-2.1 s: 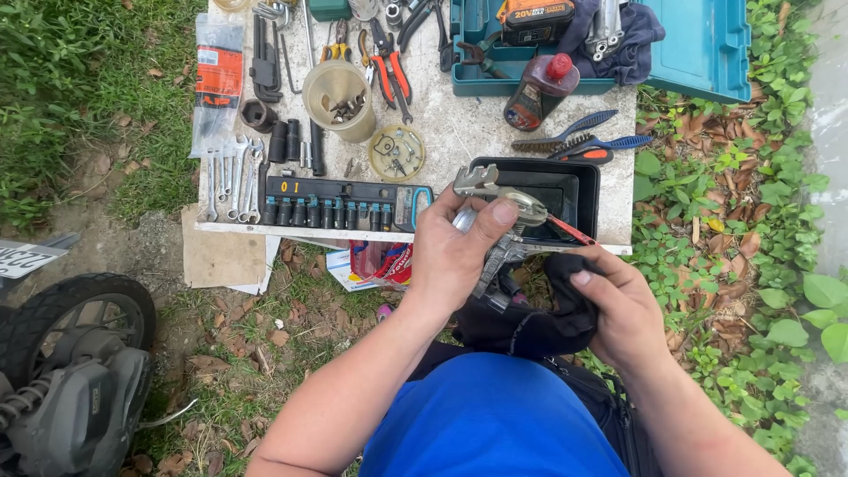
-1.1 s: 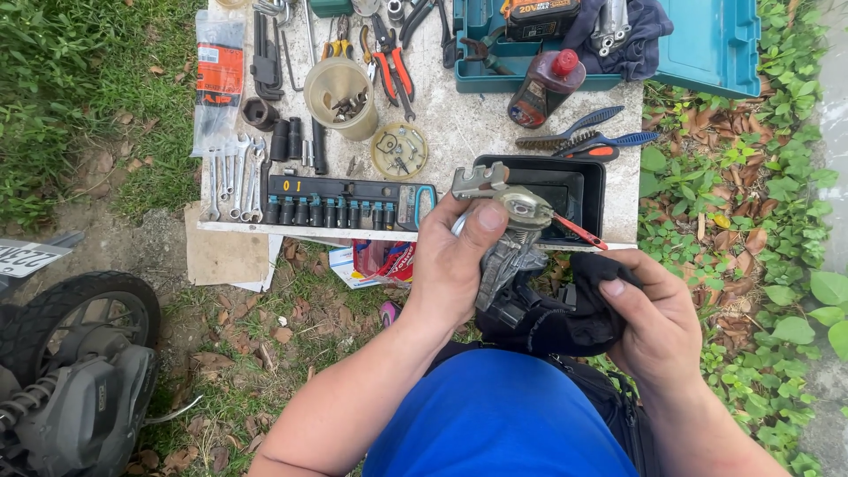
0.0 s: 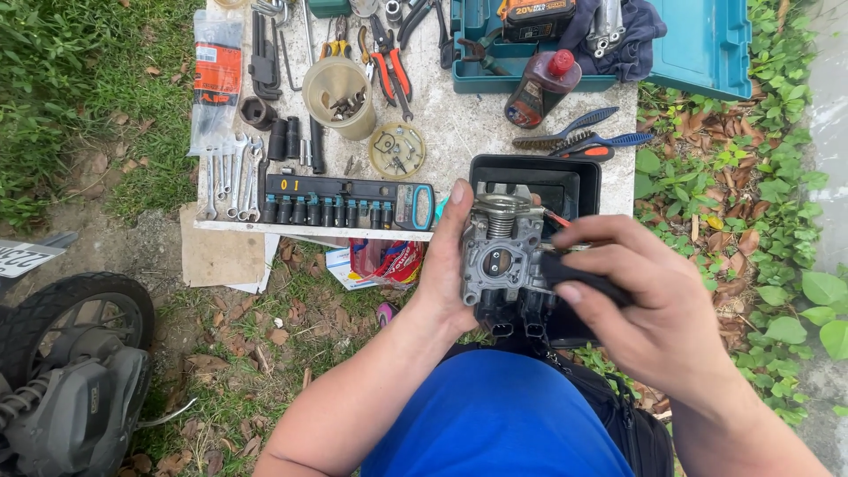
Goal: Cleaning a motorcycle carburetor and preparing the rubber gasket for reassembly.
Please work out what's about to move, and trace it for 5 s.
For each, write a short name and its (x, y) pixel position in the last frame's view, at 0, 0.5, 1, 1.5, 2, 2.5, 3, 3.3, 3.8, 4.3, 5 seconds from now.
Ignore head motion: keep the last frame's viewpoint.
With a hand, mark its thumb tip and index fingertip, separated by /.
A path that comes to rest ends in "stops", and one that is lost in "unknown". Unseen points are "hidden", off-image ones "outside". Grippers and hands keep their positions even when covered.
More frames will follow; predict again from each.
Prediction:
metal carburetor (throttle body): (505, 258) (505, 261) (509, 259) (493, 242) (492, 251) (490, 253) (511, 247) (510, 236) (511, 231) (509, 215) (507, 238)
black cloth rag: (580, 289) (547, 316) (524, 316) (541, 297) (550, 241) (546, 275) (581, 289) (509, 296) (513, 289) (506, 288) (507, 304)
left hand: (459, 185)/(531, 201) (468, 206)/(510, 208) (491, 213)/(503, 228) (447, 231)/(505, 182) (454, 244)/(507, 215) (412, 216)/(517, 186) (463, 198)/(520, 194) (482, 186)/(508, 211) (489, 189)/(510, 190) (502, 198)/(499, 199) (484, 208)/(520, 179)
right hand: (562, 283)/(563, 272) (541, 263)/(523, 259) (536, 257)/(515, 250) (525, 289)/(533, 294) (506, 253)/(544, 242) (526, 258)/(527, 247) (602, 262)/(587, 255) (526, 292)/(505, 283) (542, 290)/(522, 286) (526, 293)/(498, 281) (532, 313)/(504, 294)

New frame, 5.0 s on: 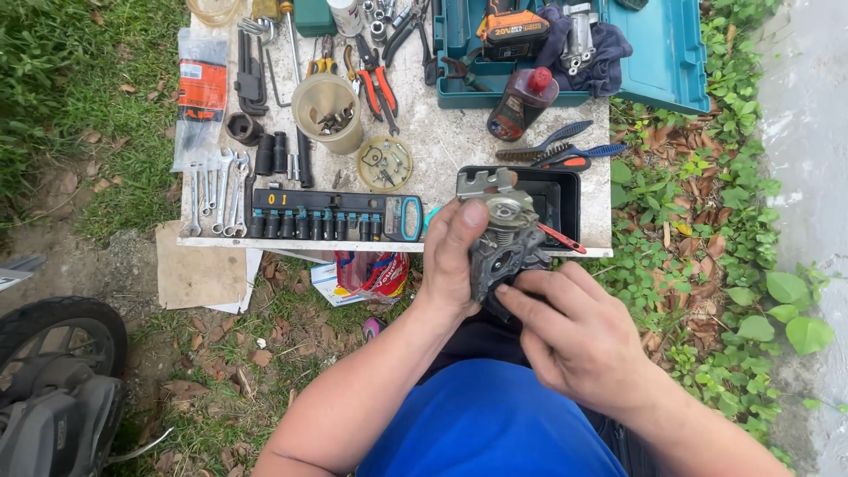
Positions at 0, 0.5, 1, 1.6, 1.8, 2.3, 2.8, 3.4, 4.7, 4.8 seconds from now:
metal carburetor (throttle body): (501, 238) (472, 232) (477, 230) (479, 215) (485, 215) (518, 240) (464, 279) (475, 300) (477, 309) (479, 314)
black cloth rag: (504, 302) (581, 290) (515, 300) (522, 278) (536, 259) (496, 290) (514, 282) (533, 289) (556, 291) (540, 278)
left hand: (479, 209)/(510, 182) (393, 197)/(489, 164) (416, 194)/(481, 179) (421, 182)/(478, 181) (426, 185)/(474, 180) (492, 247)/(430, 167) (486, 326)/(478, 230) (474, 310)/(501, 275) (415, 270)/(522, 290) (422, 265)/(513, 312)
right hand: (528, 310)/(500, 293) (638, 261)/(635, 242) (509, 285)/(511, 279) (520, 265)/(528, 260) (534, 264)/(572, 208) (543, 272)/(543, 208) (490, 293)/(501, 231) (536, 276)/(527, 255) (539, 284)/(548, 275) (516, 274)/(512, 244)

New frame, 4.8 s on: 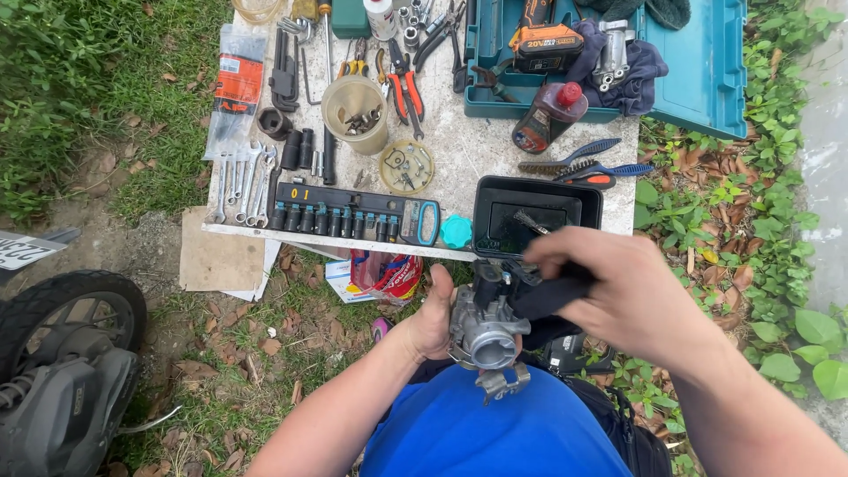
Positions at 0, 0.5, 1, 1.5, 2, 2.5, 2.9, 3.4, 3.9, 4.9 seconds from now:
metal carburetor (throttle body): (489, 329) (493, 336) (505, 330) (504, 332) (497, 333) (503, 311) (501, 279) (508, 249) (516, 264) (476, 278)
black cloth rag: (554, 299) (532, 293) (553, 305) (538, 306) (526, 303) (523, 289) (519, 269) (537, 262) (554, 268) (551, 312)
left hand: (436, 275)/(524, 330) (467, 275)/(538, 326) (495, 267)/(522, 330) (497, 267)/(519, 334) (495, 269)/(520, 327) (480, 267)/(496, 296) (495, 257)/(478, 253) (522, 258)/(479, 227) (488, 223)/(516, 266) (413, 213)/(529, 247)
right hand: (530, 293)/(527, 263) (544, 292)/(498, 280) (537, 308)/(520, 266) (533, 311)/(510, 281) (517, 288)/(497, 277) (518, 293)/(497, 261) (526, 275)/(503, 250) (539, 269)/(519, 234) (567, 252)/(576, 246) (590, 299)/(565, 286)

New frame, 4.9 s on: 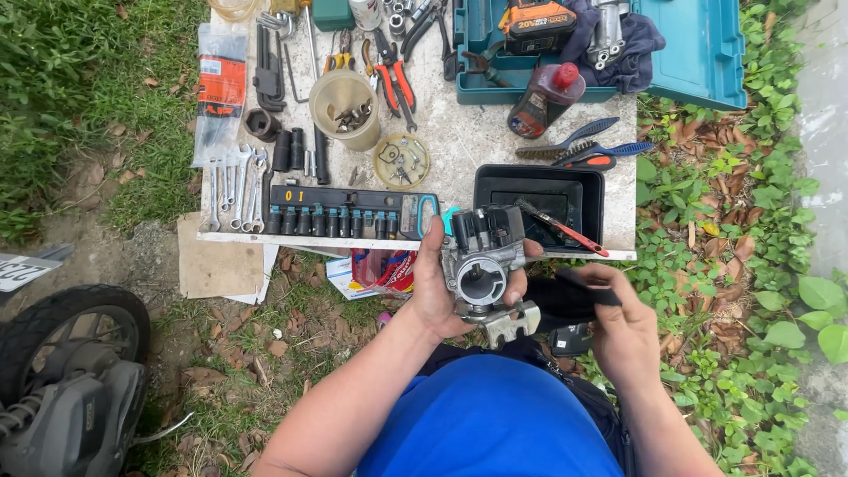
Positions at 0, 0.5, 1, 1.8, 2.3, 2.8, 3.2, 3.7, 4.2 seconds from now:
metal carburetor (throttle body): (486, 272) (485, 285) (509, 301) (503, 237) (509, 233) (531, 255) (530, 262) (514, 241) (496, 250)
black cloth rag: (563, 301) (581, 332) (598, 320) (582, 334) (563, 325) (566, 324) (552, 331) (536, 297) (529, 307)
left hand: (416, 209)/(539, 237) (434, 237)/(549, 264) (491, 261)/(540, 274) (483, 170)/(542, 210) (503, 219)/(474, 197) (541, 254)/(528, 230) (538, 246)/(507, 226) (517, 227)/(508, 212) (489, 242)/(496, 237)
right hand: (603, 285)/(576, 273) (620, 315)/(588, 315) (671, 278)/(625, 253) (658, 270)/(617, 256) (634, 331)/(608, 312) (617, 368)/(601, 348) (595, 379)/(587, 361) (577, 386)/(576, 371) (560, 386)/(562, 377)

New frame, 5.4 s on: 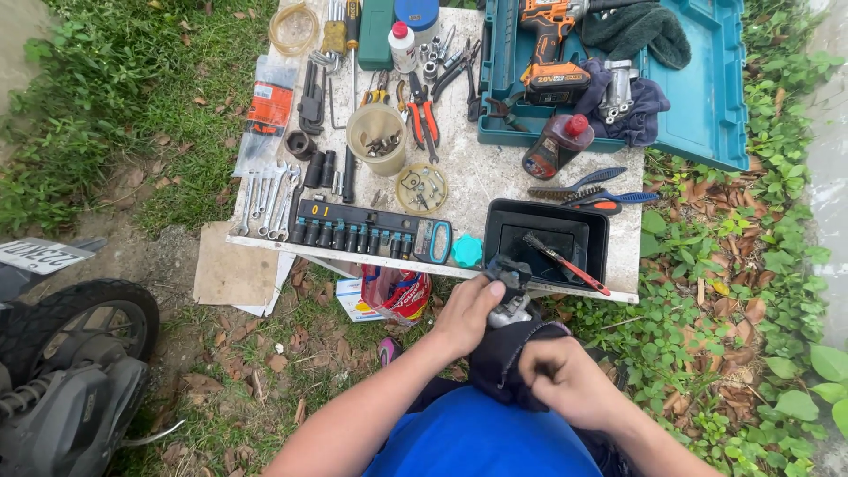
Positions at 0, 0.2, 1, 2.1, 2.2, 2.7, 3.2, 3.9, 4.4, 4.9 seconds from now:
metal carburetor (throttle body): (510, 294) (514, 290) (502, 303) (463, 282) (435, 281) (445, 279) (418, 285) (442, 267) (481, 276) (488, 266)
black cloth rag: (506, 360) (512, 354) (544, 311) (514, 330) (522, 336) (477, 318) (573, 317) (540, 361) (489, 339) (492, 353)
left hand: (499, 284)/(514, 286) (510, 314)/(523, 249) (477, 344)/(487, 256) (470, 302)/(473, 251) (392, 277)/(458, 242) (428, 277)/(470, 273) (381, 299)/(452, 243) (398, 264)/(477, 223) (482, 323)/(503, 245) (497, 299)/(502, 249)
right hand: (542, 383)/(532, 387) (524, 336)/(540, 336) (510, 338)/(509, 353) (536, 354)/(522, 301) (581, 354)/(593, 331) (494, 359)/(506, 369) (645, 293)/(624, 290) (591, 383)/(585, 338) (496, 366)/(487, 342) (516, 370)/(506, 341)

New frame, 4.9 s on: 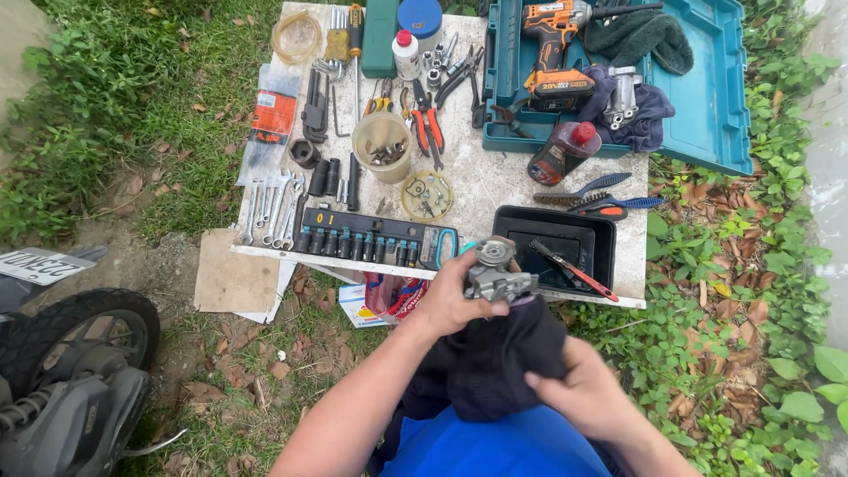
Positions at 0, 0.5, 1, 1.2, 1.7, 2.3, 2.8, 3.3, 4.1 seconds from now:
metal carburetor (throttle body): (497, 274) (495, 292) (440, 286) (450, 289) (473, 297) (500, 307) (500, 309) (449, 274) (459, 281)
black cloth rag: (501, 360) (518, 341) (545, 354) (543, 354) (522, 368) (515, 358) (495, 364) (523, 356) (524, 369)
left hand: (507, 308)/(510, 256) (483, 302)/(503, 273) (385, 265)/(472, 248) (396, 279)/(483, 258) (439, 292)/(507, 259) (494, 327)/(491, 273) (507, 325)/(510, 295) (418, 269)/(476, 232) (416, 286)/(501, 239)
right hand: (526, 377)/(515, 349) (524, 365)/(514, 361) (592, 376)/(582, 305) (582, 383)/(564, 315) (544, 411)/(535, 342) (529, 352)/(515, 329) (533, 349)/(515, 330) (559, 356)/(541, 299) (558, 380)/(535, 321)

